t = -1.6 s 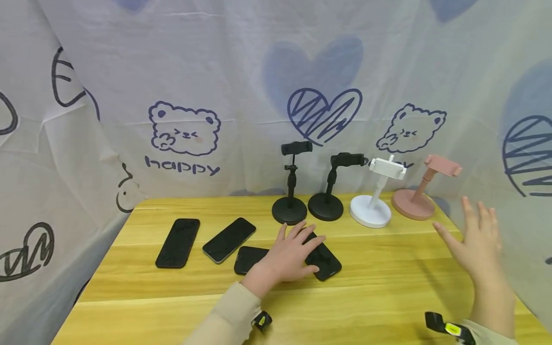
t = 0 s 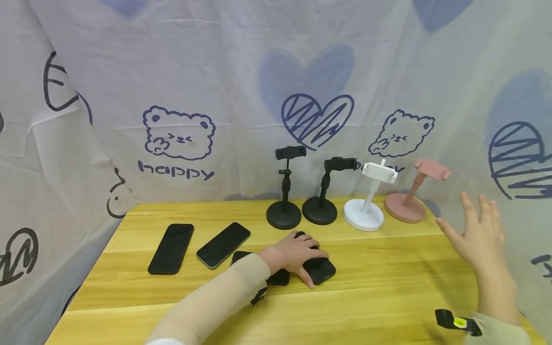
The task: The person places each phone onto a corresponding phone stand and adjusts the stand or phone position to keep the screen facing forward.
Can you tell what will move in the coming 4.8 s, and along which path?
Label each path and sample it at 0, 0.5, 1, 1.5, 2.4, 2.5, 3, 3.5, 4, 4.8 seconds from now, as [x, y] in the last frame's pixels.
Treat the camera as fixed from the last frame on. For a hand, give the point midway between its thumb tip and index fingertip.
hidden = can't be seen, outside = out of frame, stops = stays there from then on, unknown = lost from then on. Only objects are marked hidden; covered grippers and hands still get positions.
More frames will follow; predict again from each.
black smartphone: [314, 259] [314, 259] [313, 260] [312, 259] [312, 256] [312, 256] [314, 257] [321, 258] [327, 256] [331, 256]
left hand: [317, 266] [318, 267] [318, 264] [316, 263] [318, 257] [318, 256] [321, 257] [330, 259] [337, 256] [341, 253]

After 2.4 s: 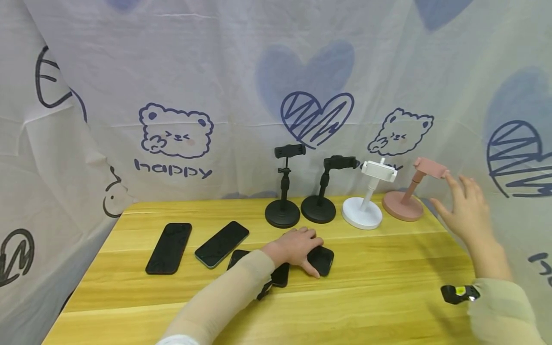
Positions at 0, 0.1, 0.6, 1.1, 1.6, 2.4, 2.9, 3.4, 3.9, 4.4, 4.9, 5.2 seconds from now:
black smartphone: [312, 256] [313, 256] [314, 256] [322, 258] [328, 256] [332, 256] [329, 257] [327, 257] [328, 257] [335, 256] [348, 252] [357, 248]
pink phone stand: [412, 187] [412, 187] [412, 187] [412, 187] [412, 187] [412, 188] [412, 188] [414, 191] [416, 197] [418, 203] [418, 210] [418, 212]
left hand: [317, 255] [317, 255] [320, 256] [329, 258] [336, 255] [341, 252] [339, 254] [338, 254] [338, 255] [346, 253] [357, 247] [365, 240]
right hand: [430, 185] [431, 185] [433, 186] [431, 179] [432, 177] [429, 175] [430, 173] [431, 177] [435, 182] [436, 190] [438, 198] [439, 200]

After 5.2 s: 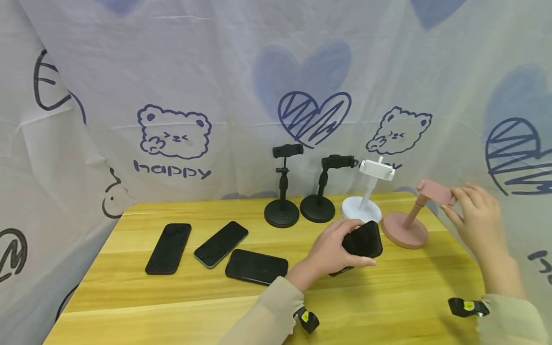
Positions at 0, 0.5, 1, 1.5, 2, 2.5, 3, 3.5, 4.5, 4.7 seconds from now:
black smartphone: [355, 246] [364, 245] [365, 248] [372, 237] [387, 225] [401, 221] [418, 206] [425, 196] [448, 193] [445, 194]
left hand: [363, 239] [367, 229] [369, 223] [380, 219] [394, 210] [409, 204] [425, 193] [435, 183] [459, 170] [457, 170]

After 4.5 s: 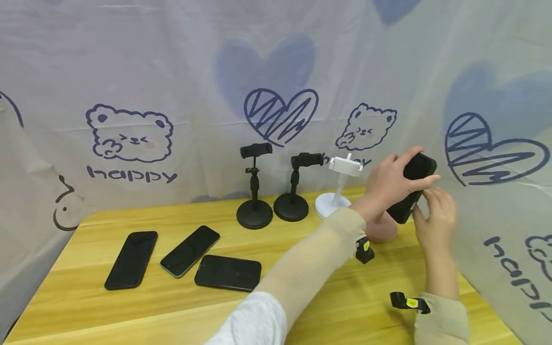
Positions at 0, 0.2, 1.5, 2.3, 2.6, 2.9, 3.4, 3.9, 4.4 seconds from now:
left hand: [421, 165] [419, 165] [415, 166] [416, 167] [415, 168] [414, 168] [411, 169] [409, 167] [403, 173]

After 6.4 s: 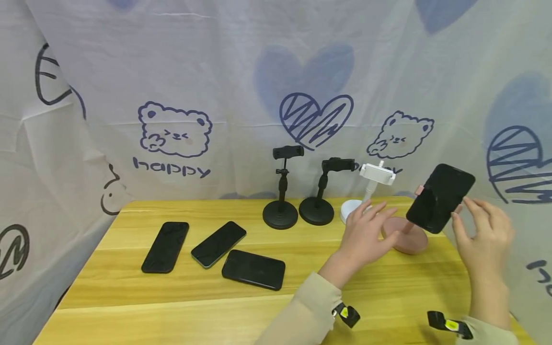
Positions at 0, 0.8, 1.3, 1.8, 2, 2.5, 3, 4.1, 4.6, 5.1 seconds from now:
left hand: [388, 218] [368, 222] [350, 222] [329, 220] [319, 221] [294, 224] [275, 233] [265, 263] stops
right hand: [449, 203] [435, 196] [422, 191] [408, 185] [400, 186] [391, 186] [386, 189] [378, 181] stops

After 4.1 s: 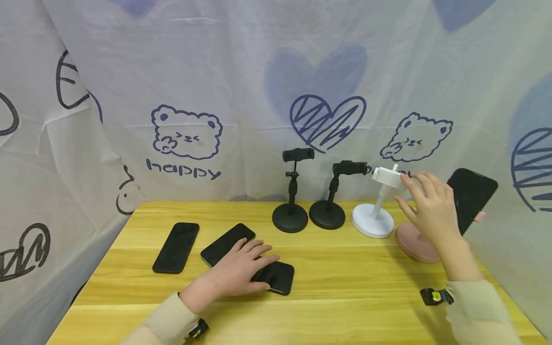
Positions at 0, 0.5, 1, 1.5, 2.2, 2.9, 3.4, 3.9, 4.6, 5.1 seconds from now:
black smartphone: [266, 275] [266, 275] [264, 276] [264, 276] [264, 276] [264, 277] [267, 277] [275, 274] [283, 263] [289, 244]
left hand: [273, 266] [274, 272] [272, 270] [270, 269] [270, 270] [271, 268] [275, 268] [280, 265] [289, 252] [298, 234]

